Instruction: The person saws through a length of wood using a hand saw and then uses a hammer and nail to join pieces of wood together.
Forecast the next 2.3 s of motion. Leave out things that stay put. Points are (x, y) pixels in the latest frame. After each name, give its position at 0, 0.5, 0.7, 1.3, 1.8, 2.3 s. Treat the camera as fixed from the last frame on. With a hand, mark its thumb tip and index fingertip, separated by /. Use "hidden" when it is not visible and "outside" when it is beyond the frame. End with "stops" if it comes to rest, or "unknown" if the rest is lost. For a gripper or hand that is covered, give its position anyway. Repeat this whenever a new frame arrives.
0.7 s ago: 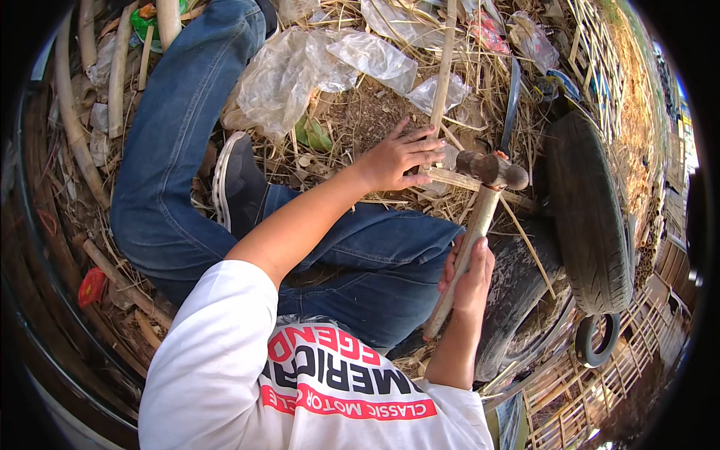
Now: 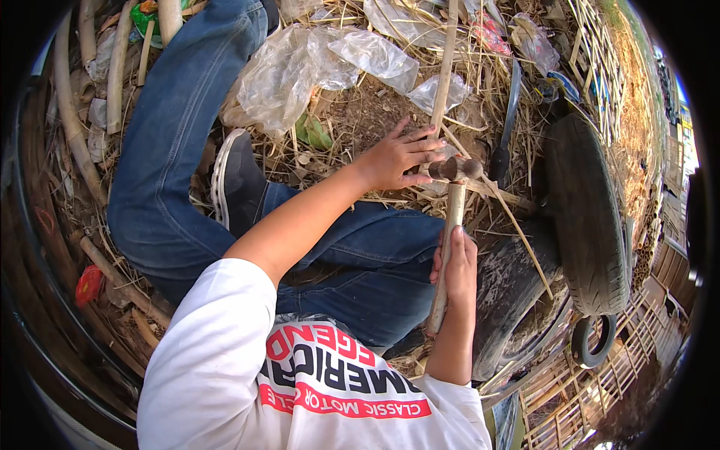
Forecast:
wooden-handled hammer: (453, 220) (451, 221) (467, 221) (481, 228) (478, 225) (471, 225)
right hand: (460, 223)/(441, 244) (460, 223)/(439, 244) (475, 229)/(451, 248) (488, 235)/(456, 250) (480, 232)/(452, 249) (477, 234)/(448, 252)

